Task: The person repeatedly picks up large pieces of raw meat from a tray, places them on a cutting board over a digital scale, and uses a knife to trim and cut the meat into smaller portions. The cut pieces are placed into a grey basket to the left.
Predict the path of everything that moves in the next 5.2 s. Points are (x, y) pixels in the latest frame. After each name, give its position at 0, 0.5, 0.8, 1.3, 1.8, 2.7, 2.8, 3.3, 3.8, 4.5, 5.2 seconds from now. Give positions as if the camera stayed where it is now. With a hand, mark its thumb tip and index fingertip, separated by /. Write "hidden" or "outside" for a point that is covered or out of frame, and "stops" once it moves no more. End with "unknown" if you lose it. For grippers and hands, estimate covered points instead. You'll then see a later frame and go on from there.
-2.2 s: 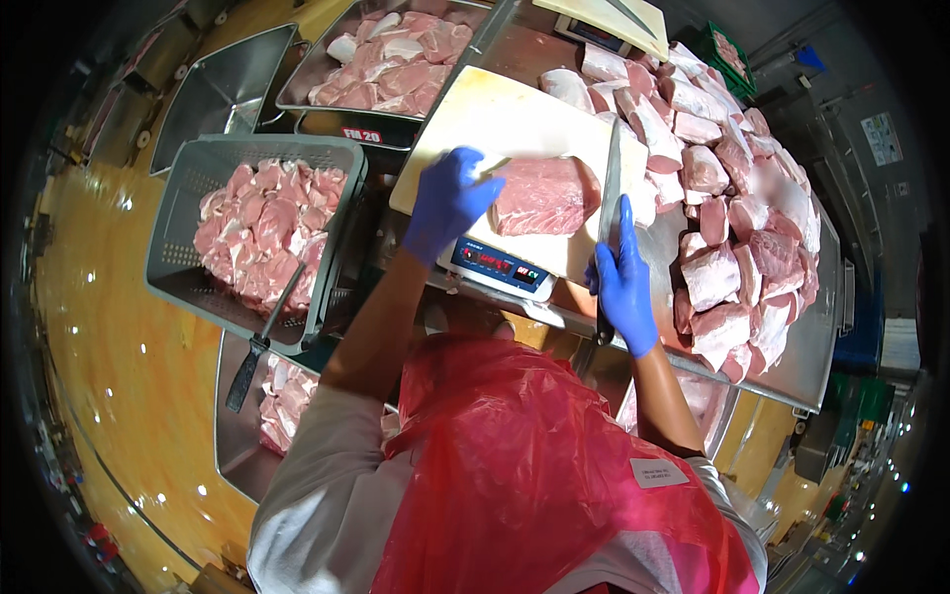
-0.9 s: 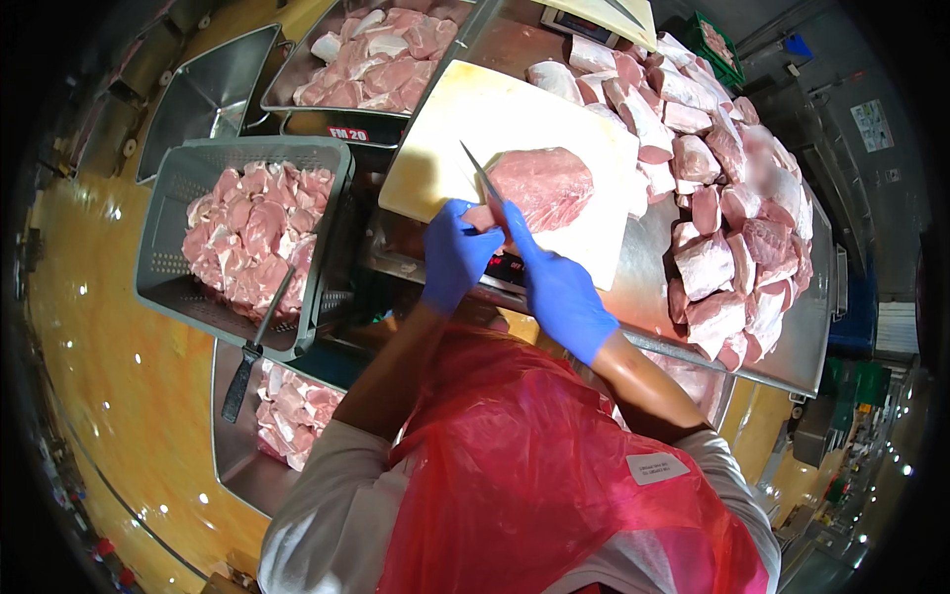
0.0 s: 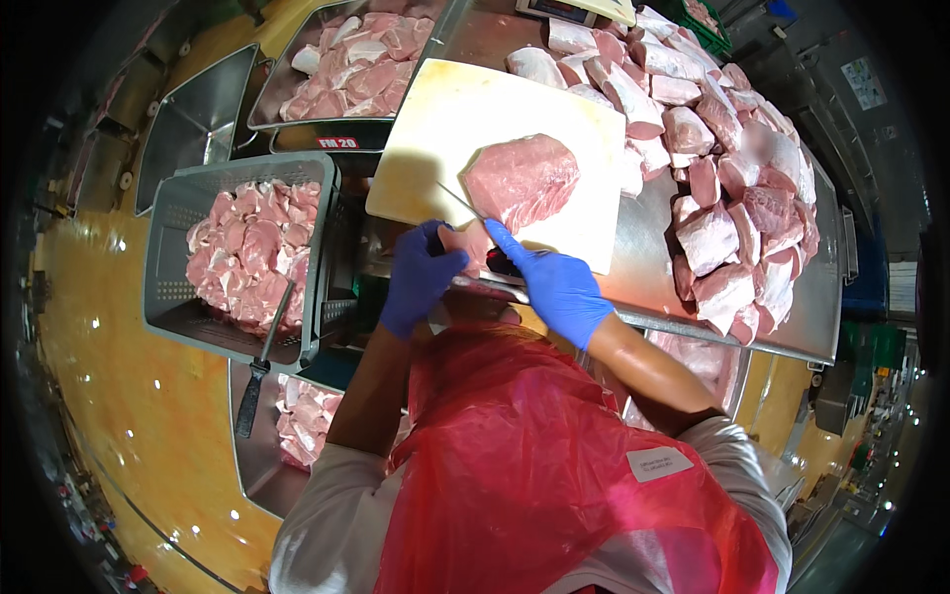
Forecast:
black-handled butcher knife: (490, 226) (661, 223) (649, 162) (582, 137) (695, 268) (690, 368) (694, 352) (665, 267) (558, 168) (542, 218) (553, 272)
large fat-streaked pork loin chunk: (626, 98) (626, 98) (626, 98) (626, 98) (626, 98) (627, 80) (612, 64) (488, 162) (482, 156) (508, 152) (508, 152)
thin pink pork slice: (468, 247) (198, 253) hidden hidden hidden hidden hidden hidden hidden hidden hidden
left hand: (464, 254)/(464, 250) (204, 249)/(177, 245) (356, 128)/(365, 112) (520, 212)/(532, 180) (510, 34)/(507, 18) (650, 77)/(644, 66) (625, 42)/(618, 22) (433, 156)/(427, 134) (446, 158)/(436, 120) (460, 217)/(452, 198) (412, 185)/(402, 164)
right hand: (531, 274)/(493, 225) (650, 241)/(647, 245) (645, 156)/(629, 157) (573, 147)/(552, 131) (686, 271)/(670, 264) (685, 370)/(672, 368) (689, 356)/(675, 355) (658, 278)/(652, 285) (550, 176)/(544, 176) (547, 268)/(559, 204) (602, 336)/(564, 278)

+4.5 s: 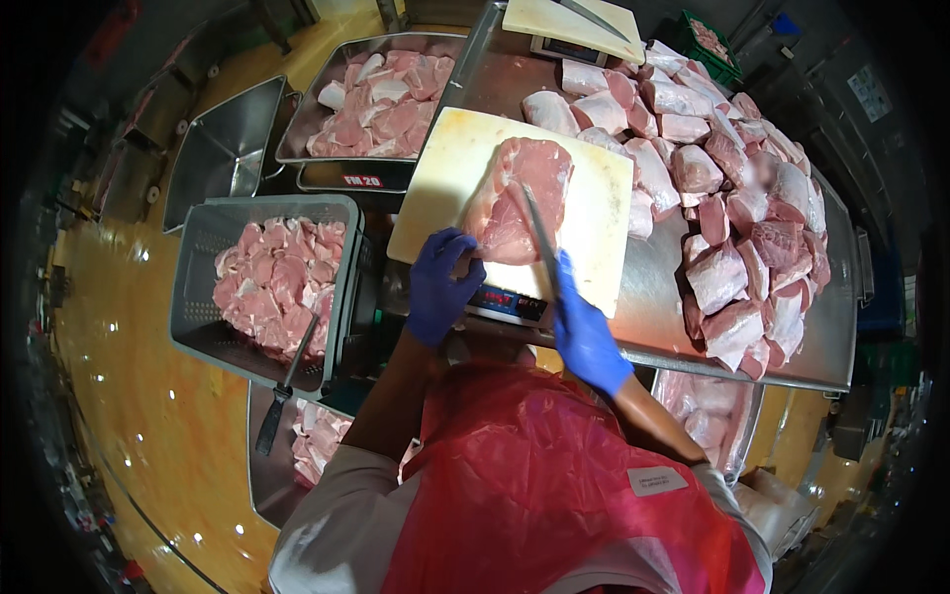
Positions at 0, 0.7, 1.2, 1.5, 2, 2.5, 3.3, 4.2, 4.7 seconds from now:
black-handled butcher knife: (552, 264) (562, 315) (501, 259) (593, 313) (532, 230) (565, 224) (585, 298) (553, 288) (517, 242)
large fat-streaked pork loin chunk: (521, 199) (521, 199) (521, 199) (521, 199) (517, 196) (527, 201) (532, 203) (529, 224) (529, 224)
ragged pork trimming: hidden (465, 238) (460, 247) (247, 270) hidden hidden hidden hidden hidden
thick pork end slice: hidden hidden hidden hidden hidden hidden hidden (526, 285) (489, 227)
left hand: (476, 262)/(469, 244) (432, 230)/(423, 209) (467, 254)/(450, 241) (267, 258)/(253, 262) (530, 153)/(523, 149) (496, 244)/(468, 227) (511, 217)/(474, 188) (472, 228)/(446, 190) (500, 232)/(477, 201)
right hand: (556, 312)/(568, 252) (607, 376)/(571, 321) (539, 312)/(503, 256) (611, 356)/(604, 306) (518, 240)/(550, 196) (568, 261)/(578, 202) (613, 353)/(595, 285) (592, 345)/(564, 293) (540, 300)/(525, 245)

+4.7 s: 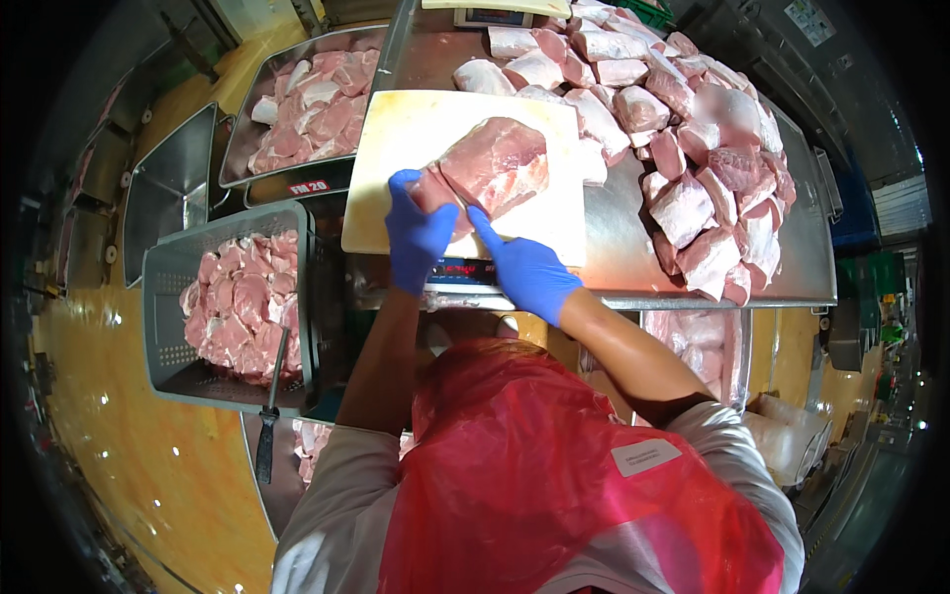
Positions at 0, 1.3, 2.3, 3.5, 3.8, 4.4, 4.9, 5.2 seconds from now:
black-handled butcher knife: (469, 209) (591, 207) (511, 200) (424, 190) (553, 239) (533, 230) (526, 145) (489, 177)
large fat-streaked pork loin chunk: (494, 166) (494, 166) (494, 166) (494, 166) (494, 166) (494, 166) (461, 160) (465, 160)
small pork trimming: hidden hidden hidden (433, 220) (464, 233) (404, 240) hidden hidden
left hand: (451, 203)/(421, 177) (311, 192)/(312, 166) (433, 210)/(419, 190) (435, 239)/(426, 241) (365, 255)/(359, 253) (398, 245)/(396, 236) (436, 173)/(432, 153) (460, 208)/(453, 194)
right hand: (505, 263)/(478, 211) (584, 219)/(600, 167) (529, 241)/(518, 185) (484, 230)/(435, 193) (610, 265)/(560, 242) (594, 253)/(544, 230) (516, 145)/(542, 102) (496, 201)/(494, 153)

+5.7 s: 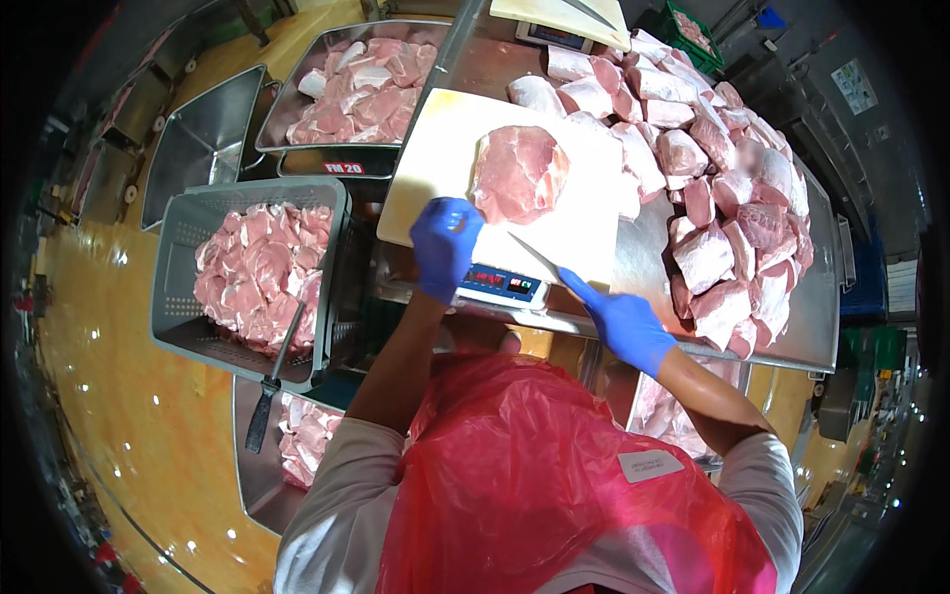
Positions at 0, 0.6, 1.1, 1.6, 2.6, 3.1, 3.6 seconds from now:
black-handled butcher knife: (563, 276) (485, 181) (542, 223) (615, 281) (511, 198) (593, 255) (473, 179)
narrow pork trimming: hidden (477, 200) (501, 228) (368, 223) hidden hidden hidden
left hand: (474, 216)/(471, 214) (485, 212)/(473, 206) (501, 235)/(489, 221) (362, 232)/(358, 238) (503, 217)/(501, 213) (485, 224)/(483, 218) (493, 219)/(480, 230)
right hand: (590, 307)/(566, 263) (519, 240)/(494, 181) (585, 266)/(545, 219) (650, 309)/(621, 275) (540, 241)/(520, 189) (641, 285)/(601, 253) (519, 228)/(487, 181)

